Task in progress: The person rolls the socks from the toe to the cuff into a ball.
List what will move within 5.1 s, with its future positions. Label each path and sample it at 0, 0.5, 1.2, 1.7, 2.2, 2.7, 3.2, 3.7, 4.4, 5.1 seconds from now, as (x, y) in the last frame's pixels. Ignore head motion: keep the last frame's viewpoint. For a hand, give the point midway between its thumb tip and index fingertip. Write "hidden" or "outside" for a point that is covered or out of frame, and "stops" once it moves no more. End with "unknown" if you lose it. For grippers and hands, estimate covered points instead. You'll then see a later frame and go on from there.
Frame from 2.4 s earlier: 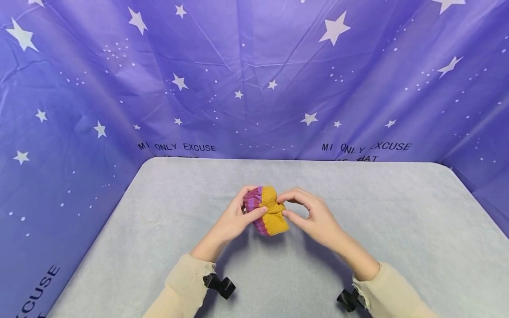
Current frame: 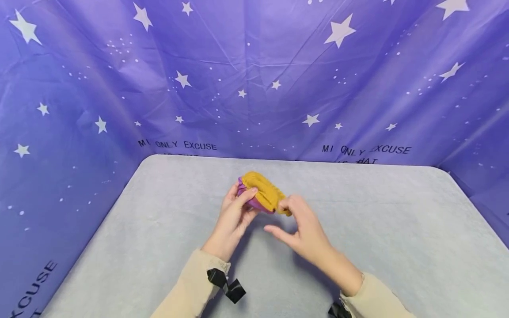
purple striped socks with yellow cuffs: (261, 193) (271, 192) (263, 187) (259, 187) (266, 190) (257, 189) (263, 189) (262, 192) (269, 201) (264, 201)
left hand: (258, 185) (268, 194) (260, 186) (256, 186) (267, 196) (254, 191) (262, 194) (258, 192) (268, 203) (267, 194)
right hand: (277, 217) (291, 197) (285, 198) (280, 203) (281, 203) (273, 211) (277, 205) (271, 216) (285, 191) (278, 201)

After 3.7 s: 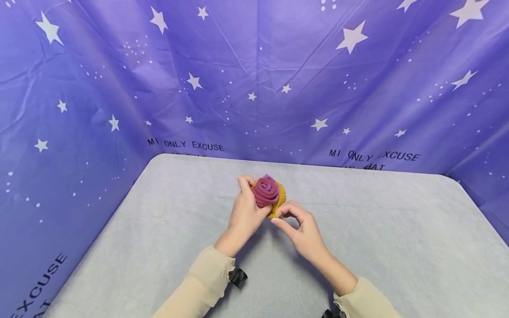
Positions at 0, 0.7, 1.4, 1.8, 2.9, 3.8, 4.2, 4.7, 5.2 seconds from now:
purple striped socks with yellow cuffs: (270, 193) (276, 203) (271, 203) (275, 204) (267, 189) (273, 194) (270, 197) (271, 199) (279, 199)
left hand: (265, 194) (275, 205) (274, 196) (277, 198) (271, 192) (278, 196) stops
right hand: (278, 218) (293, 193) (285, 203) (289, 198) (287, 209) (288, 201) (285, 211) (280, 215) (291, 207)

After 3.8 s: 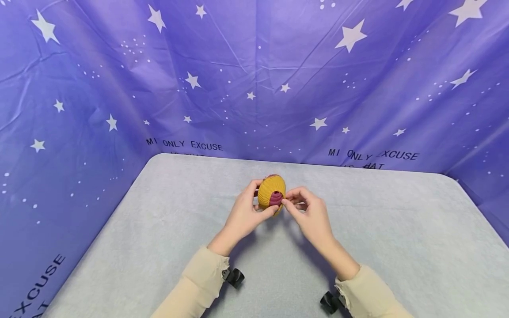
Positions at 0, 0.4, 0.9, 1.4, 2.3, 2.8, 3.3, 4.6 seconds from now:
purple striped socks with yellow cuffs: (272, 193) (269, 197) (270, 198) (278, 198) (278, 201) (277, 201) (283, 200) (294, 204)
left hand: (277, 195) (272, 192) (270, 195) (274, 196) (278, 200) (278, 199) (279, 195) (290, 199)
right hand: (287, 201) (284, 211) (279, 215) (290, 206) (296, 205) (290, 200) (296, 202) (304, 203)

